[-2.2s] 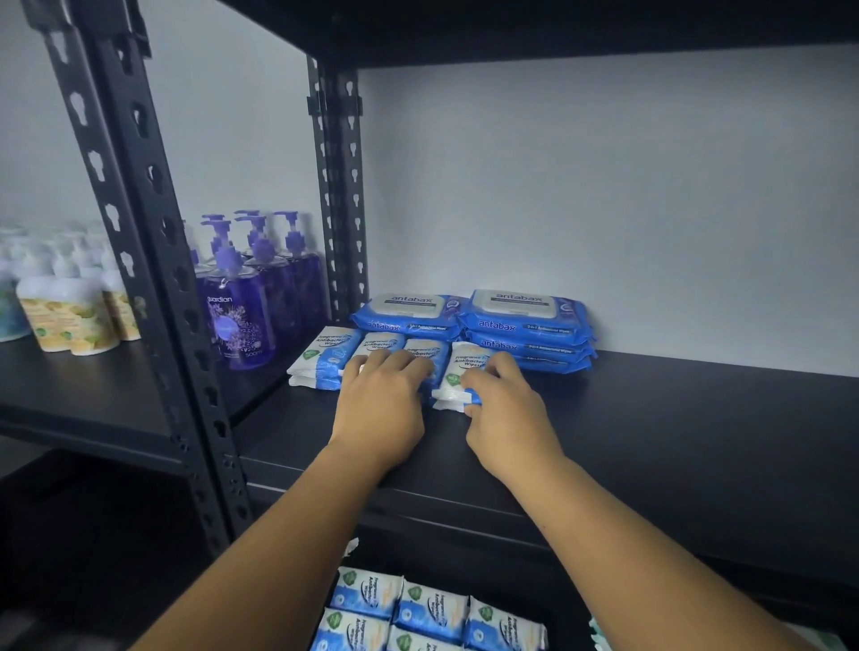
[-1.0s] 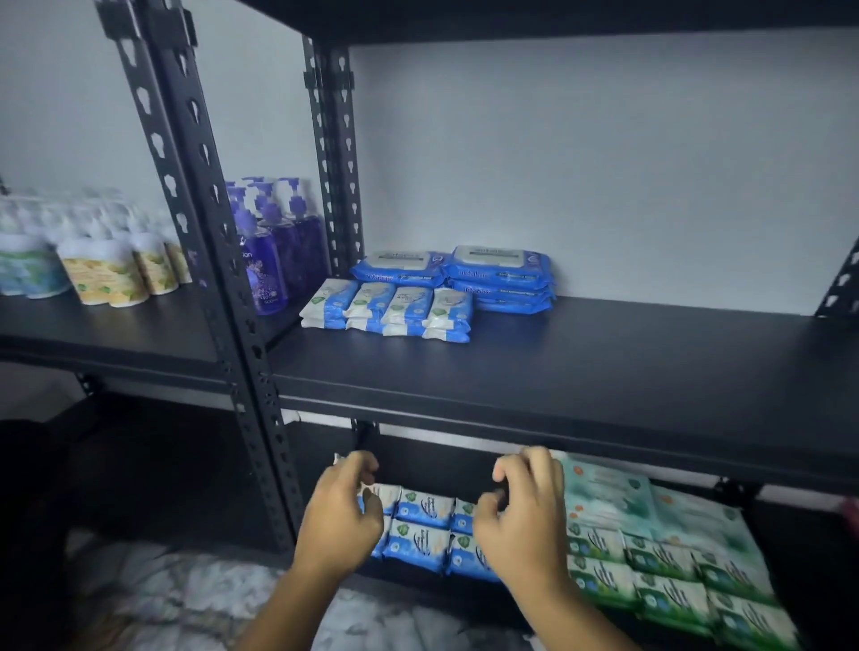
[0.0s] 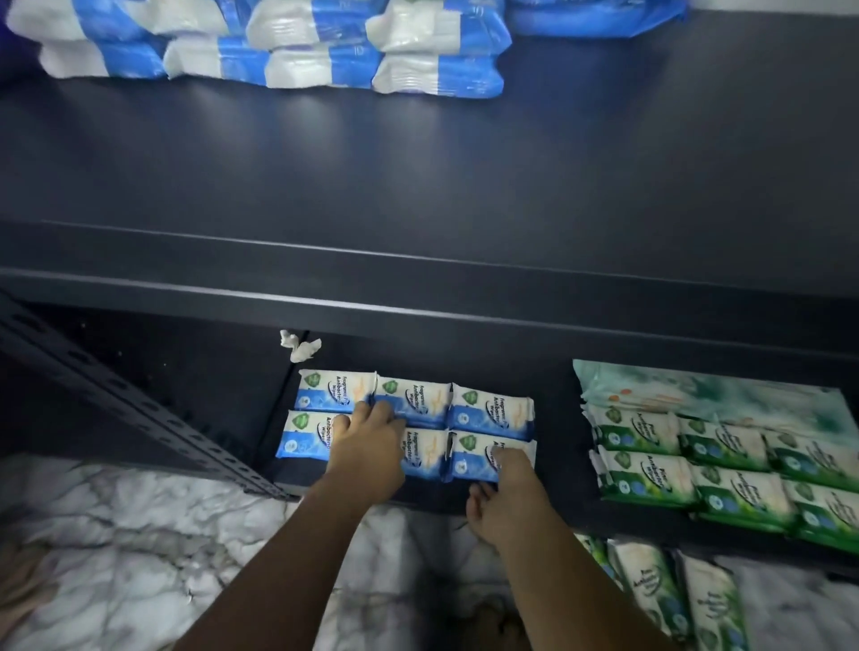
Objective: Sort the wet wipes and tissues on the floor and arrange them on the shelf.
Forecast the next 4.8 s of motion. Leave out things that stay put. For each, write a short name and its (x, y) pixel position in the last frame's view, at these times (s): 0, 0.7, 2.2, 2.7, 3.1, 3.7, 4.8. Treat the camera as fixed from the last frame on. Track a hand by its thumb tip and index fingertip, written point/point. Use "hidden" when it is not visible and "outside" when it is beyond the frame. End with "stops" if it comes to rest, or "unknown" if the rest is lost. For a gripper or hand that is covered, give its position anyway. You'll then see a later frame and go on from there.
small blue and white wipes stack: (416, 452) (427, 486) (780, 98) outside (717, 52) outside outside
small blue and white wipes stack: (490, 456) (516, 505) outside outside outside (740, 10) (712, 3)
left hand: (395, 450)/(401, 419) (416, 491)/(401, 473) outside/(652, 63) outside (666, 208)/(722, 92) (615, 84)/outside (573, 66)/(597, 2)
right hand: (482, 447)/(474, 462) (512, 489)/(539, 501) outside outside outside/(858, 125) (742, 131)/(714, 47) (744, 90)/(697, 30)

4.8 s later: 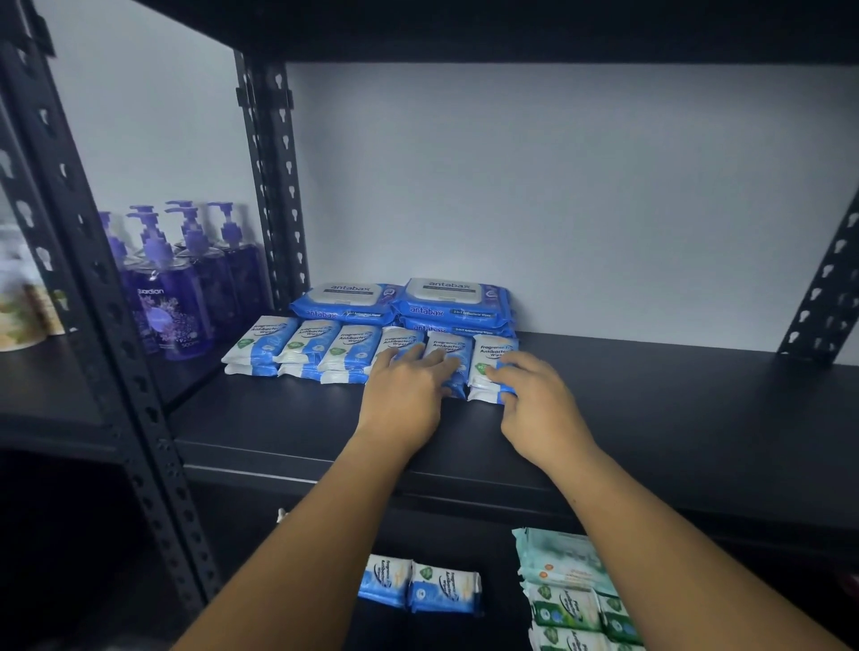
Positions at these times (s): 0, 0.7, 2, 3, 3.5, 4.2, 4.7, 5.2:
small blue and white wipes stack: (320, 626) (320, 626) (313, 616) outside (224, 545) (263, 413) (233, 396) (207, 388)
small blue and white wipes stack: (444, 588) (444, 588) (454, 591) outside (316, 539) (322, 414) (297, 412) (275, 396)
left hand: (443, 385)/(451, 363) (375, 420)/(397, 390) (307, 614)/(315, 578) outside (215, 525)/(229, 521) (240, 387)/(233, 380) (210, 472)/(230, 428) (149, 433)/(202, 397)
right hand: (511, 396)/(491, 373) (533, 398)/(520, 369) (444, 577)/(481, 589) outside (291, 531)/(356, 466) (308, 390)/(340, 369) (300, 446)/(281, 404) (263, 431)/(261, 391)

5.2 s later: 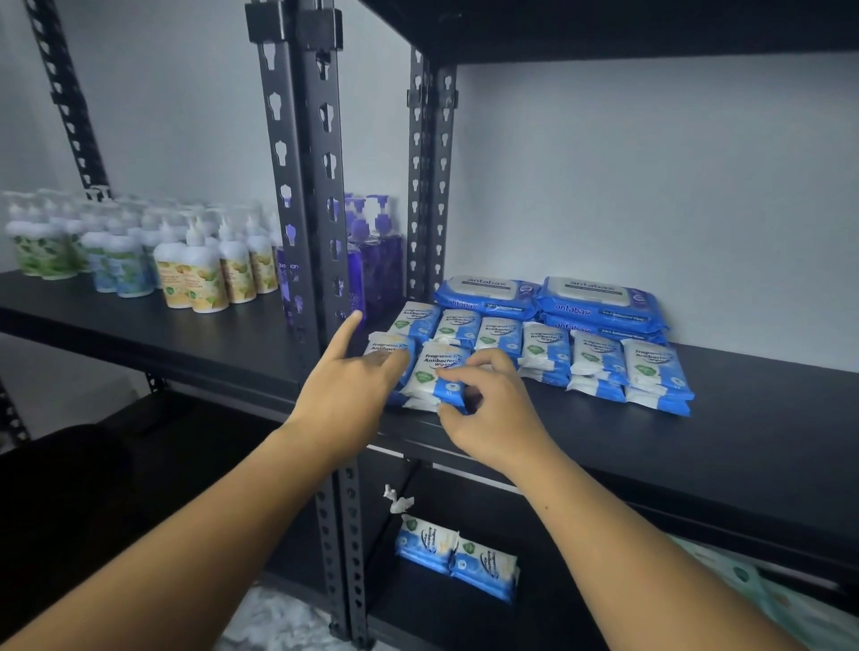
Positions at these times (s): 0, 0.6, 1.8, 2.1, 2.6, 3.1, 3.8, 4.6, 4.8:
small blue and white wipes stack: (427, 542) (427, 542) (430, 543) (434, 551) (431, 576) (433, 632) (544, 468) (512, 411) (505, 410)
small blue and white wipes stack: (485, 568) (485, 568) (485, 568) (484, 561) (491, 558) outside (660, 496) (586, 429) (587, 429)
left hand: (353, 393)/(385, 367) (362, 431)/(393, 385) (418, 558)/(424, 531) (427, 542)/(436, 517) (430, 563)/(421, 559) (450, 628)/(434, 627) (584, 461)/(527, 412) (529, 442)/(514, 410) (491, 468)/(502, 420)
right hand: (439, 405)/(435, 368) (459, 419)/(472, 353) (476, 572)/(480, 598) (478, 551)/(484, 573) (483, 549)/(502, 553) outside/(521, 622) (670, 475)/(712, 443) (595, 424)/(592, 383) (610, 483)/(582, 424)

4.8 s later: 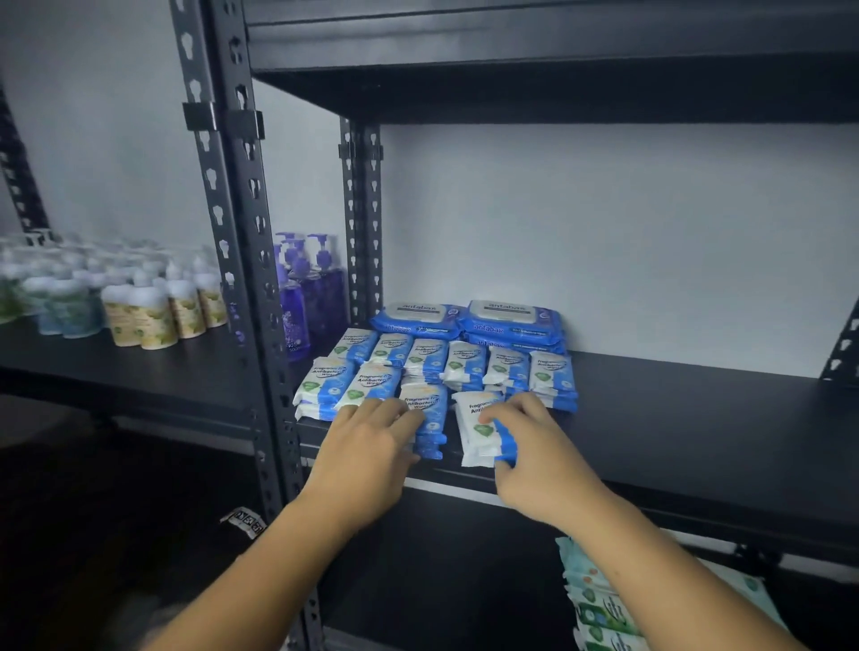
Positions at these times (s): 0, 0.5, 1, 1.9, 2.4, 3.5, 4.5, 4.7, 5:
small blue and white wipes stack: (424, 417) (421, 401) (422, 399) (412, 401) stops
small blue and white wipes stack: (483, 427) (464, 412) stops
three large mint wipes packs: (578, 560) (578, 560) (578, 560) (578, 560) (578, 560) (607, 550) (617, 536) (632, 574) (692, 636)
left hand: (410, 466)/(417, 426) (391, 437)/(408, 421) (388, 443)/(414, 410) (581, 630)/(578, 614) (601, 588)/(587, 567) (588, 546)/(564, 532) (598, 534)/(579, 495) (618, 565)/(582, 519) (659, 628)/(622, 549)
right hand: (499, 468)/(477, 423) (472, 439)/(457, 404) (468, 426)/(460, 398) outside (718, 629)/(714, 614) (624, 546)/(650, 537) (631, 545)/(655, 514) (644, 573)/(685, 542) (715, 645)/(754, 585)

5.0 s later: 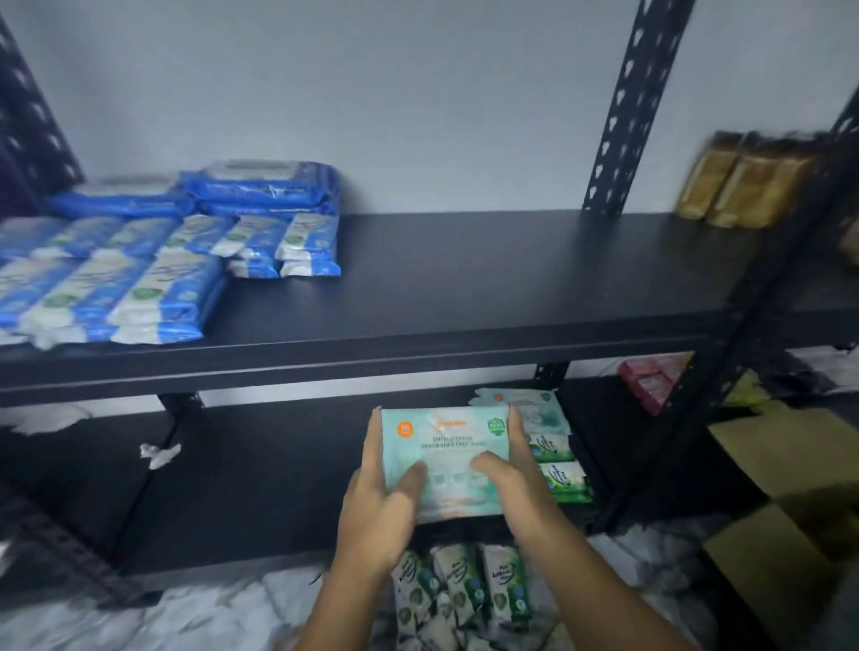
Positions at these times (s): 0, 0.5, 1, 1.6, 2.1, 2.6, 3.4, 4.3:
three large mint wipes packs: (446, 459) (520, 328) (477, 249) (478, 231) (460, 229) (445, 189) stops
left hand: (419, 462)/(384, 402) (462, 324)/(403, 221) (449, 207)/(402, 187) (472, 277)/(433, 193) (439, 275)/(439, 206) (429, 216)/(426, 166) (435, 237)/(432, 187) (481, 423)/(481, 419)
right hand: (465, 459)/(507, 397) (576, 362)/(623, 284) (524, 222)/(525, 202) (503, 270)/(515, 193) (501, 293)/(486, 217) (478, 221)/(465, 166) (507, 240)/(506, 216) (589, 416)/(578, 417)

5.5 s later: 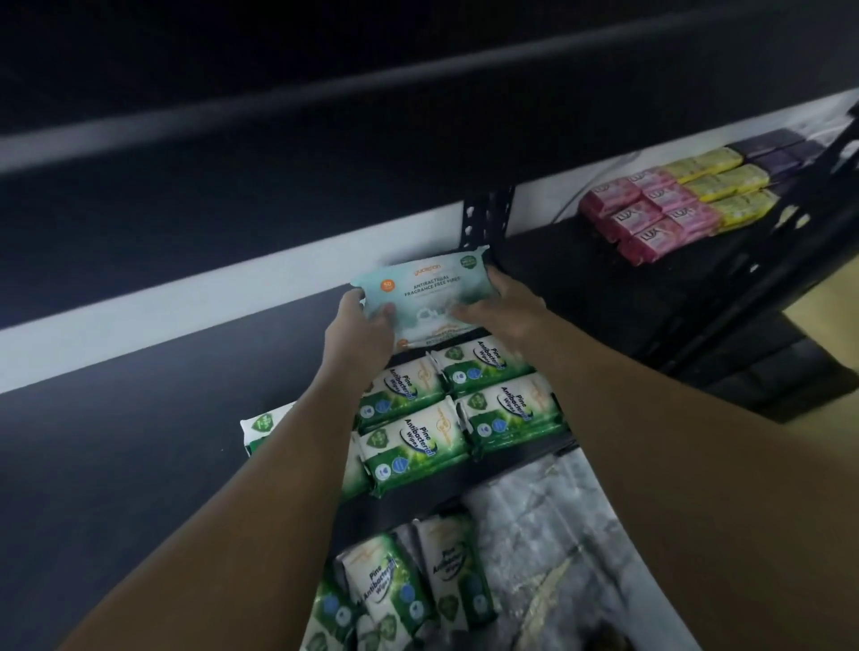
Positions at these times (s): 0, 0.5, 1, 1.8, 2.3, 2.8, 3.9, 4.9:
two large mint wipes packs: (425, 297) (332, 422) hidden hidden hidden hidden outside hidden
left hand: (387, 298)/(367, 292) (303, 422)/(288, 407) unknown
right hand: (433, 313)/(467, 275) (364, 438)/(417, 363) unknown

